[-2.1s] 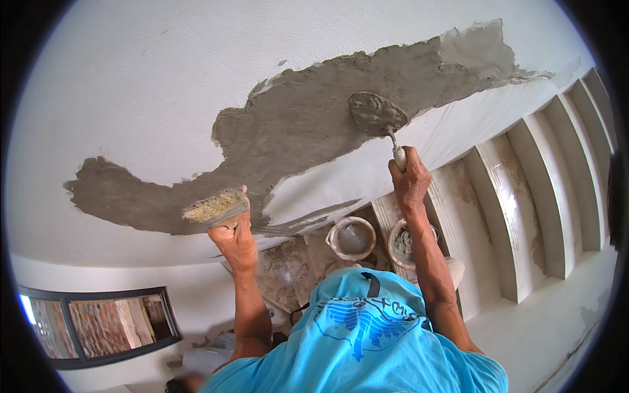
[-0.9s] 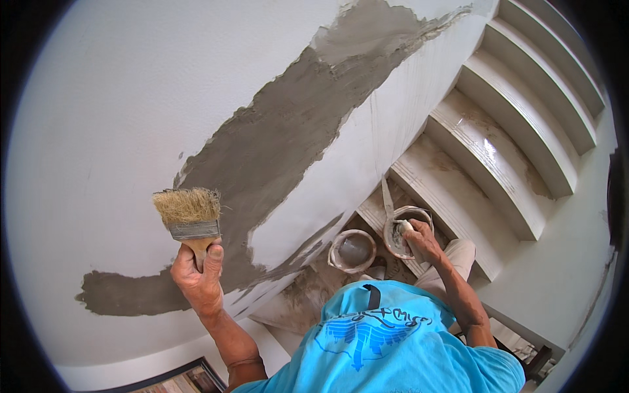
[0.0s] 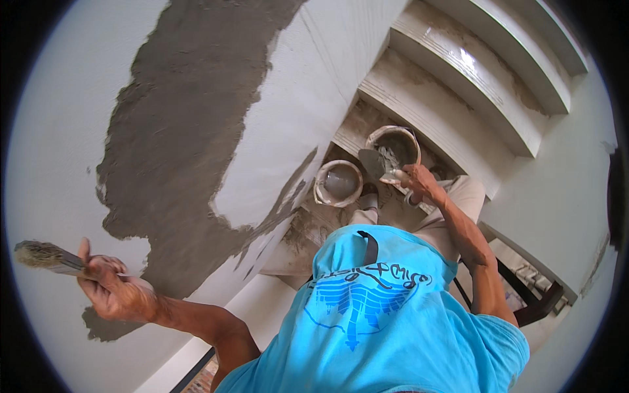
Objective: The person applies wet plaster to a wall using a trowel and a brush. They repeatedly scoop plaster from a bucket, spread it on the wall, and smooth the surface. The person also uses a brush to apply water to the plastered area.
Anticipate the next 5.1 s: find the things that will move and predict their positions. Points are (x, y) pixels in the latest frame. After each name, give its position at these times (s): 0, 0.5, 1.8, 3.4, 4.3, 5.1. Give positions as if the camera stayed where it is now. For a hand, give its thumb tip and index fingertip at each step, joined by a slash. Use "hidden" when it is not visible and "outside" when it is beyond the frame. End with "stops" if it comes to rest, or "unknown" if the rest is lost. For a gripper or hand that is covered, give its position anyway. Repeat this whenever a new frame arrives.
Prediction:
metal trowel with pale handle: (377, 168) (400, 167) (393, 166) (417, 103) outside outside
wide paintbrush with wooden handle: (61, 261) (290, 195) (290, 234) (184, 172) hidden hidden
left hand: (91, 258)/(88, 246) (285, 217)/(276, 220) (288, 250)/(283, 253) (206, 199)/(197, 203) unknown
right hand: (403, 184)/(405, 176) (420, 171)/(421, 171) (406, 162)/(406, 163) (428, 153)/(415, 137) (387, 40)/(392, 16) (349, 38)/(368, 1)

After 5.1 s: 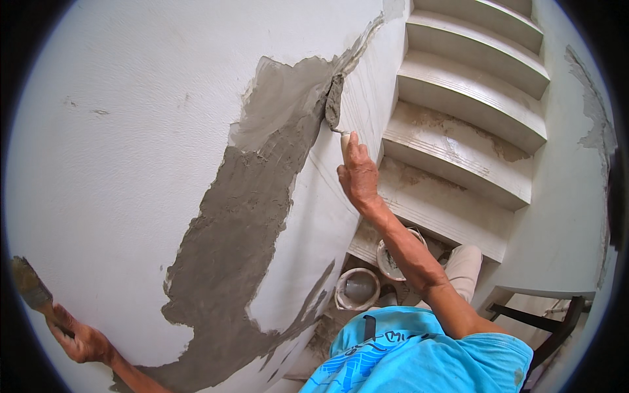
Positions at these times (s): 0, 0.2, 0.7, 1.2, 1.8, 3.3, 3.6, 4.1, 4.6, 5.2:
metal trowel with pale handle: (334, 115) (327, 123) (351, 117) (335, 147) (325, 133) (329, 150) (344, 142) (325, 168) (320, 126) (330, 137)
right hand: (347, 168)/(357, 133) (340, 178)/(350, 143) (364, 168)/(374, 133) (362, 197)/(364, 160) (338, 188)/(346, 151) (348, 202)/(352, 167) (360, 191)/(365, 157) (351, 214)/(353, 181) (339, 181)/(344, 145) (351, 191)/(357, 154)

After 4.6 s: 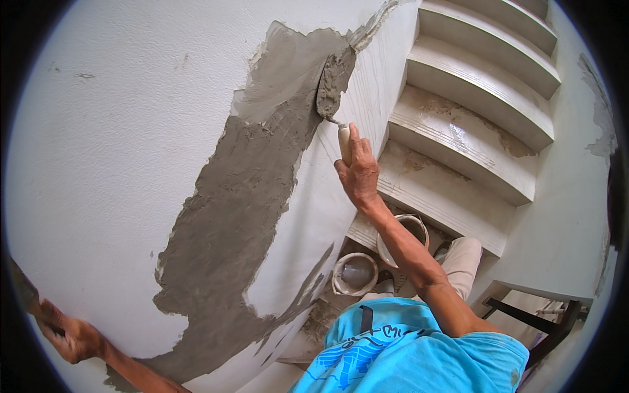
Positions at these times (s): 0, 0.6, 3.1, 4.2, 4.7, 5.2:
metal trowel with pale handle: (328, 103) (340, 115) (408, 253) (406, 255) (408, 254) (400, 212)
right hand: (345, 162)/(354, 124) (359, 173)/(368, 134) (416, 251)/(417, 253) (414, 252)/(414, 249) (426, 255)/(421, 253) (430, 241)/(416, 231)

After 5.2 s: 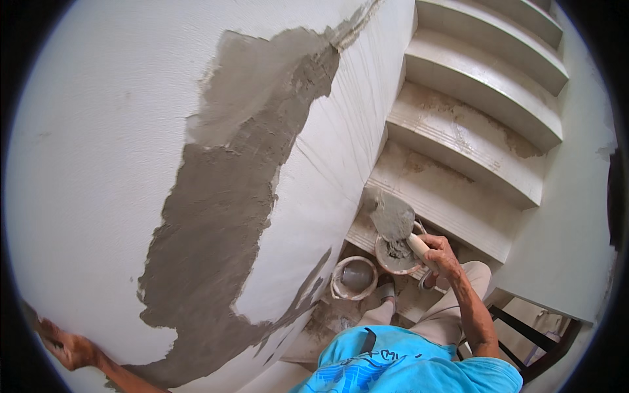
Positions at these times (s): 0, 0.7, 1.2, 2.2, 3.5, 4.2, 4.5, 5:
metal trowel with pale handle: (396, 223) (372, 109) (365, 82) (341, 91) (312, 124) (281, 155) (306, 122) (281, 164)
right hand: (426, 256)/(413, 243) (388, 178)/(385, 146) (382, 140)/(384, 111) (360, 153)/(370, 115) (348, 187)/(350, 143) (332, 214)/(322, 180) (341, 191)/(343, 148) (333, 214)/(325, 175)

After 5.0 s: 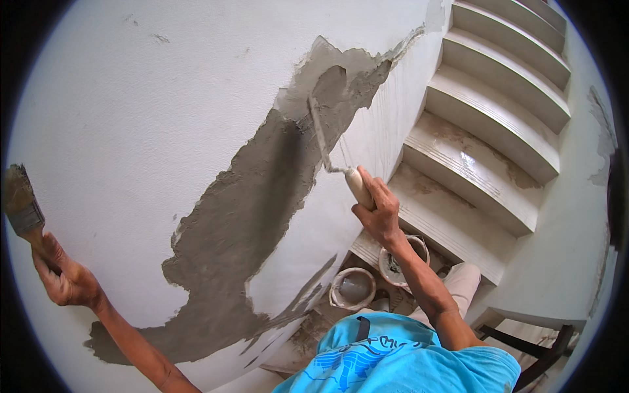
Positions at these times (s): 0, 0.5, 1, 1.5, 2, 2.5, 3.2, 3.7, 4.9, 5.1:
metal trowel with pale handle: (324, 152) (316, 119) (340, 108) (322, 144) (309, 153) (308, 133) (305, 166) (309, 180) (319, 140) (324, 158)
right hand: (360, 203)/(362, 166) (344, 183)/(347, 145) (365, 173)/(371, 133) (359, 197)/(359, 161) (350, 203)/(343, 174) (349, 186)/(343, 156) (352, 210)/(342, 183) (359, 218)/(347, 195) (346, 197)/(346, 164) (358, 211)/(355, 180)

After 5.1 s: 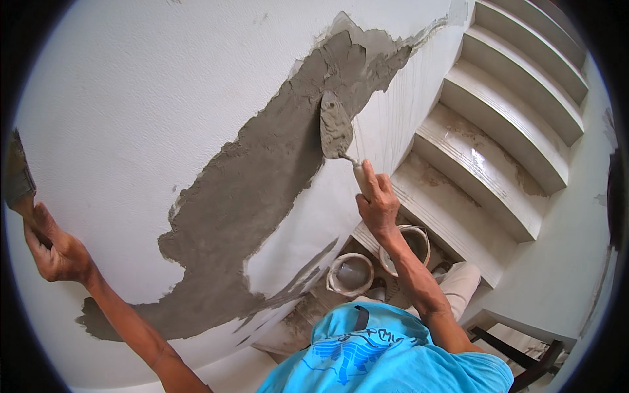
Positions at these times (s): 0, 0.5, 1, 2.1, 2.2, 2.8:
metal trowel with pale handle: (336, 139) (327, 144) (314, 157) (336, 126) (325, 149) (312, 173)
right hand: (367, 196)/(367, 163) (358, 196)/(358, 164) (350, 206)/(346, 177) (355, 190)/(364, 155) (349, 206)/(352, 173) (350, 219)/(346, 190)

